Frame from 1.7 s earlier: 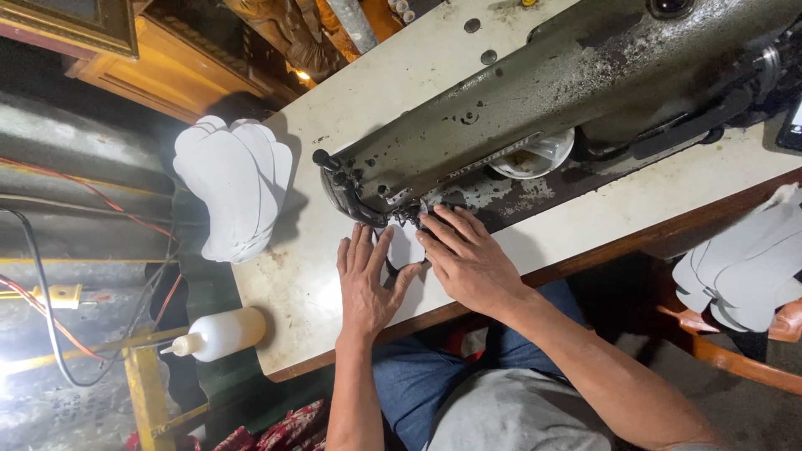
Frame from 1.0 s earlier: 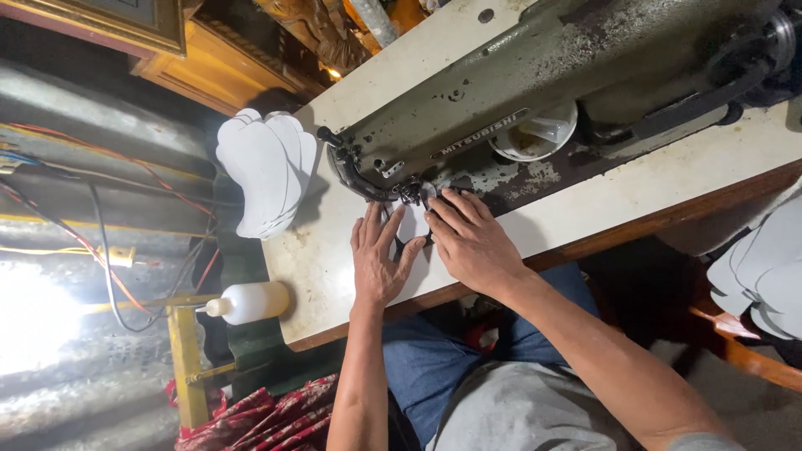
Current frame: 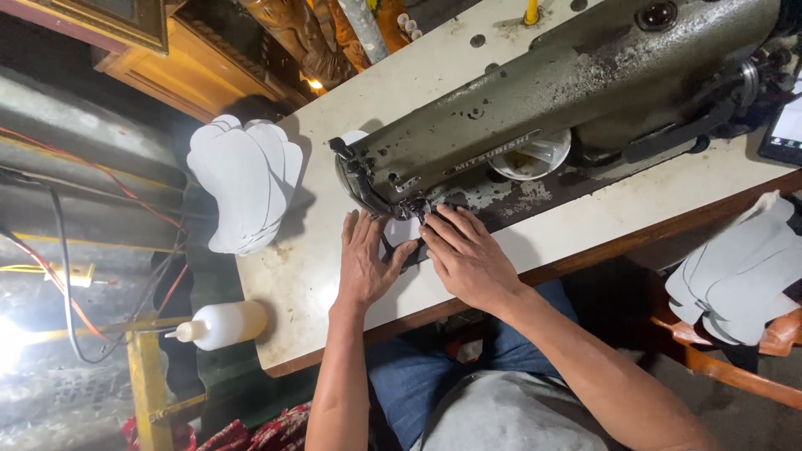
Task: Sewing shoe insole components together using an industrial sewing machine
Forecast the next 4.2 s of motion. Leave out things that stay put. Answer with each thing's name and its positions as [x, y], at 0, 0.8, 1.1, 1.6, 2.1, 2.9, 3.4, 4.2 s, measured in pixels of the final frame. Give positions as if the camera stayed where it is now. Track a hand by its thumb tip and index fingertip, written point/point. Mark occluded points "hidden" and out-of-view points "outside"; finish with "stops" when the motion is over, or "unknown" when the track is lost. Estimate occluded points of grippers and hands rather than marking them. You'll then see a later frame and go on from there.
white shoe insole: [400, 228] [397, 224] [396, 222] [395, 223] [344, 215] [355, 258] [384, 258] [423, 273]
left hand: [418, 246]/[392, 214] [414, 240]/[392, 204] [404, 237]/[390, 217] [400, 236]/[389, 225] [412, 248]/[397, 222] [420, 255]/[393, 230] [422, 273]/[399, 245] [456, 340]/[438, 299]

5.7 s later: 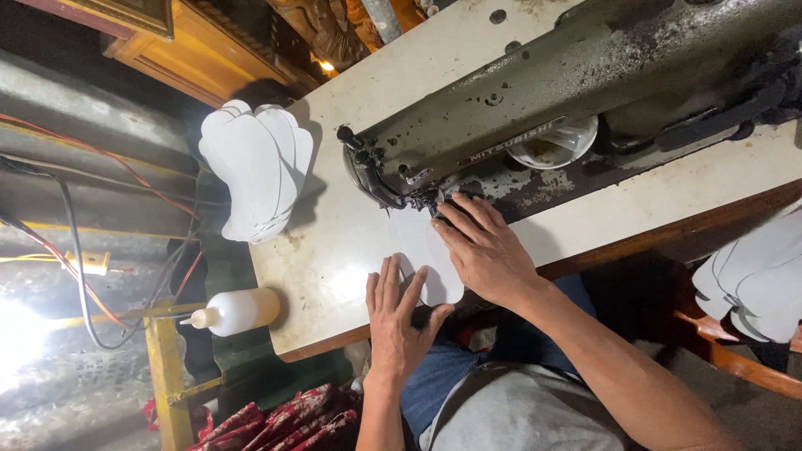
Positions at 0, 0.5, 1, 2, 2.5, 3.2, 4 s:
white shoe insole: [422, 247] [421, 241] [420, 234] [417, 227] [417, 224] [411, 222] [408, 218]
left hand: [451, 307]/[425, 269] [446, 300]/[422, 261] [448, 292]/[421, 255] [438, 278]/[413, 242] [433, 270]/[409, 233] [421, 257]/[403, 221] [422, 245]/[400, 210]

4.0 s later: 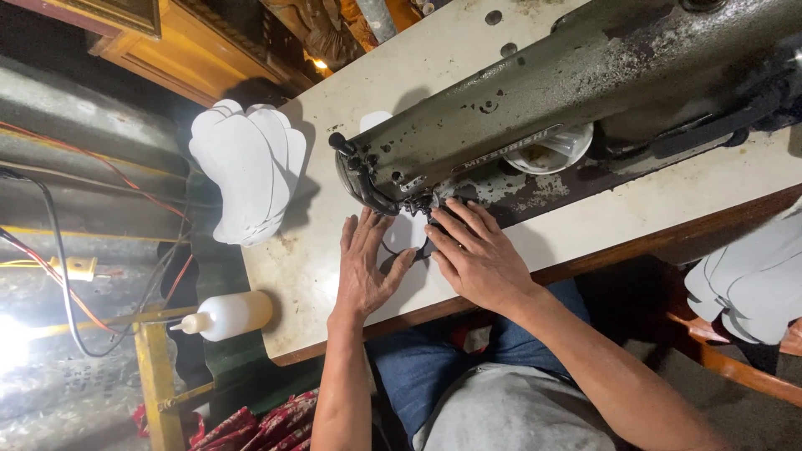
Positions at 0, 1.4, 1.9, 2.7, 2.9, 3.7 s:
white shoe insole: [403, 225] [397, 223] [348, 197] [355, 225] [358, 237] [391, 253]
left hand: [417, 252]/[395, 216] [413, 236]/[391, 205] [410, 240]/[392, 216] [416, 257]/[388, 228] [417, 261]/[390, 232] [406, 297]/[372, 268]
right hand: [432, 252]/[424, 231] [424, 257]/[420, 226] [423, 259]/[421, 227] [422, 261]/[422, 230] [438, 274]/[433, 248] [667, 299]/[688, 279]

